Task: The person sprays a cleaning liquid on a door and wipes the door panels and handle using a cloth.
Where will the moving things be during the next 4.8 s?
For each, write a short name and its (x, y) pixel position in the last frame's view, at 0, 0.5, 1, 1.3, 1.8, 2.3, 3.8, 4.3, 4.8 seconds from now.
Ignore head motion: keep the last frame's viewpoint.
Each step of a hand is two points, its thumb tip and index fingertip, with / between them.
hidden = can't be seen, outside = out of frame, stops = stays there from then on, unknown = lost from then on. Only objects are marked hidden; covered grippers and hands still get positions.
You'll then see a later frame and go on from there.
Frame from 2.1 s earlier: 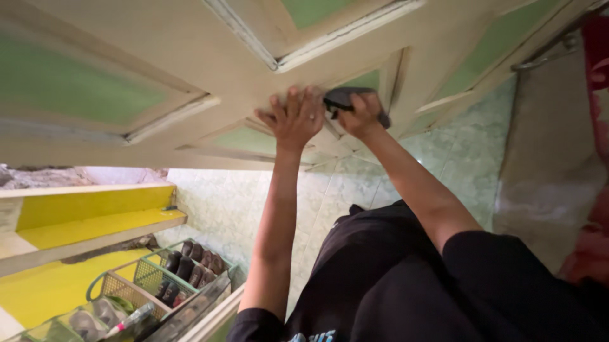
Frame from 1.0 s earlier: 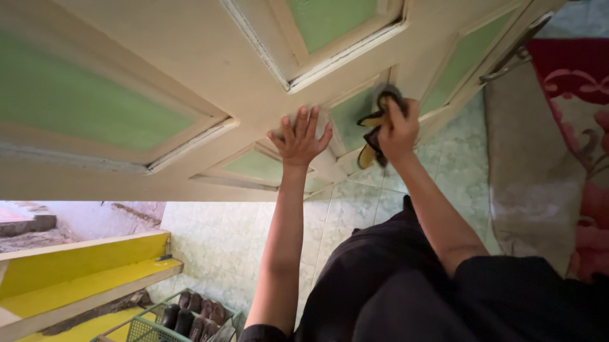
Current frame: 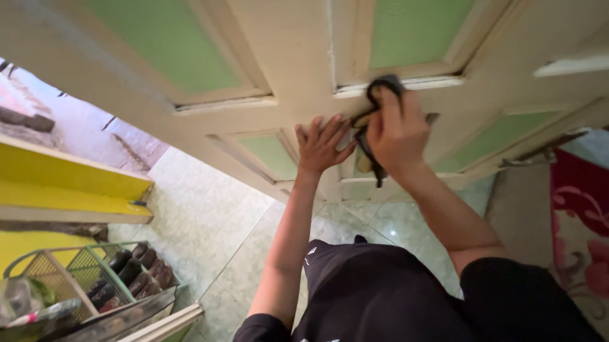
gray and yellow cleaning cloth: (375, 119) (358, 152) (386, 164) (392, 196) (476, 147) (426, 128) (459, 108) (369, 118) (362, 133)
left hand: (352, 141)/(344, 121) (353, 162)/(347, 133) (345, 156)/(352, 138) (395, 188)/(410, 165) (399, 170)/(382, 130) (370, 133)/(358, 112) (383, 143)/(368, 116) (335, 155)/(317, 126) (334, 161)/(312, 123)
right hand: (380, 111)/(383, 87) (364, 135)/(352, 118) (432, 161)/(441, 147) (410, 180)/(394, 181) (493, 191)/(487, 129) (380, 139)/(388, 108) (431, 119)/(446, 84) (355, 127)/(359, 99) (350, 137)/(352, 115)

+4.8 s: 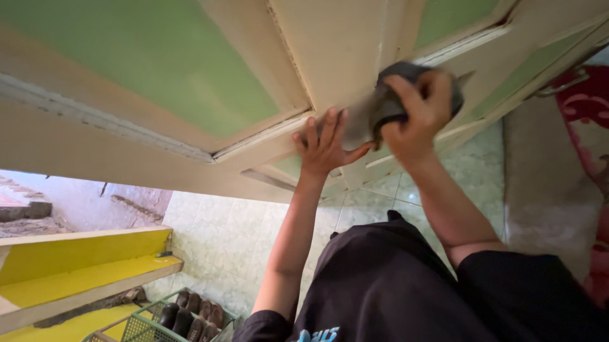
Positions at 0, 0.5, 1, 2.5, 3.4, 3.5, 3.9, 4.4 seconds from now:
gray and yellow cleaning cloth: (411, 97) (371, 103) (310, 129) (152, 214) (218, 204) (243, 195) (276, 184) (263, 198)
left hand: (372, 139)/(342, 108) (349, 156)/(318, 128) (262, 173)/(217, 154) (215, 208)/(179, 192) (215, 231)/(174, 199) (216, 230)/(175, 198) (216, 222)/(185, 191) (219, 198)/(209, 190)
right hand: (397, 106)/(395, 82) (358, 119)/(373, 88) (283, 140)/(271, 126) (163, 221)/(136, 201) (188, 215)/(182, 211) (211, 205)/(203, 202) (271, 186)/(270, 176) (235, 203)/(232, 203)

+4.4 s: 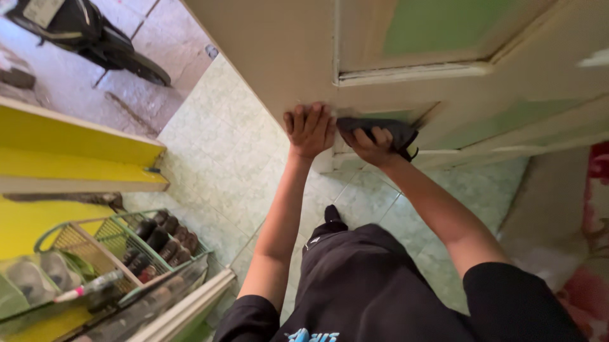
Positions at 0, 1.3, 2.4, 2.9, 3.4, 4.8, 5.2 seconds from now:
gray and yellow cleaning cloth: (381, 132) (368, 103) (346, 111) (342, 138) (340, 106) (352, 153) (393, 151)
left hand: (332, 117)/(326, 106) (318, 124)/(304, 107) (311, 157)/(294, 133) (319, 165)/(291, 143) (326, 159)/(306, 138) (342, 159)/(327, 132) (341, 159)/(329, 134)
right hand: (343, 129)/(344, 127) (350, 111)/(340, 102) (324, 118)/(315, 113) (324, 152)/(311, 146) (344, 100)/(340, 84) (349, 154)/(353, 144) (405, 146)/(415, 138)

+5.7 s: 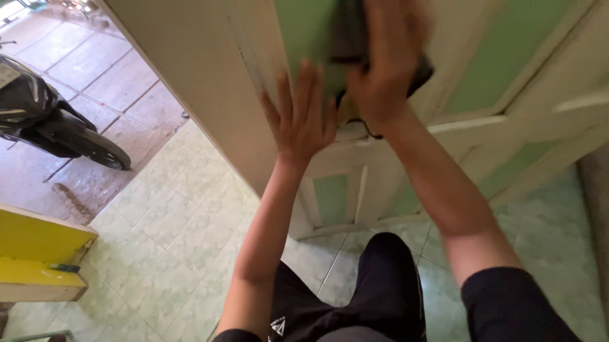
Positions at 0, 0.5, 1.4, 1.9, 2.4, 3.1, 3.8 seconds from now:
gray and yellow cleaning cloth: (366, 57) (446, 7) (379, 57) (351, 77) (323, 45) (343, 156) (307, 177)
left hand: (328, 99)/(313, 70) (363, 67)/(307, 4) (358, 73)/(315, 23) (280, 117)/(253, 95) (276, 134)/(252, 106) (286, 150)/(254, 115) (272, 158)/(272, 135)
right hand: (378, 51)/(380, 8) outside unknown

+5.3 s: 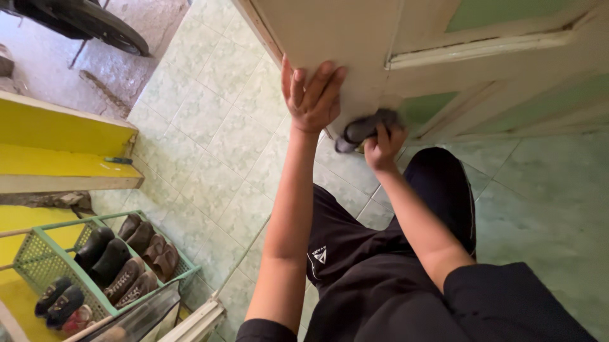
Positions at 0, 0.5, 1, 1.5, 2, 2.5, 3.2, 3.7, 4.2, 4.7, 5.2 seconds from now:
gray and yellow cleaning cloth: (366, 129) (365, 121) (366, 146) (385, 107) (376, 140) (388, 175) (430, 173) (514, 120) (465, 127) (516, 99) (571, 70)
left hand: (333, 80)/(343, 67) (332, 80)/(341, 66) (327, 82)/(332, 66) (341, 95)/(347, 80) (334, 151)/(340, 135) (374, 172)/(372, 166) (414, 167)/(408, 158) (462, 102)/(477, 73) (468, 82)/(488, 51) (461, 92)/(475, 49) (464, 92)/(478, 52)
right hand: (376, 133)/(379, 123) (380, 119)/(386, 106) (378, 147)/(375, 138) (377, 112)/(381, 105) (353, 151)/(349, 145) (403, 162)/(407, 166) (472, 160)/(432, 154) (495, 128)/(503, 118) (452, 124)/(458, 115) (462, 104)/(486, 89) (525, 66)/(567, 53)

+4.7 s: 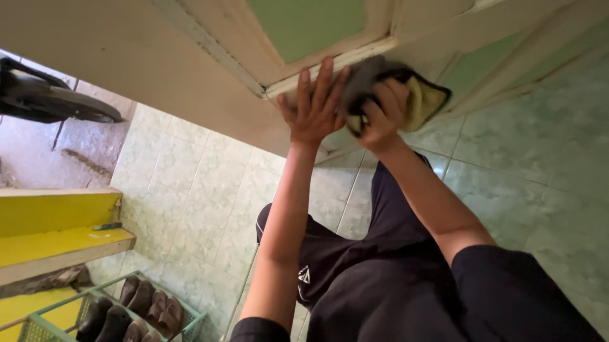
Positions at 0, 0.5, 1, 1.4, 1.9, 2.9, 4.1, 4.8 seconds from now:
gray and yellow cleaning cloth: (395, 92) (421, 61) (385, 64) (374, 77) (308, 102) (362, 81) (325, 142) (312, 132)
left hand: (349, 98)/(344, 62) (352, 97)/(347, 64) (351, 100)/(343, 67) (307, 118)/(291, 98) (231, 97)/(196, 84) (235, 104)/(201, 91) (233, 115)/(204, 101) (275, 139)/(281, 124)
right hand: (358, 106)/(368, 91) (387, 65)/(413, 49) (388, 73)/(397, 55) (359, 96)/(368, 76) (306, 116)/(309, 98) (341, 88)/(350, 86) (310, 141)/(318, 136) (305, 142)/(310, 141)

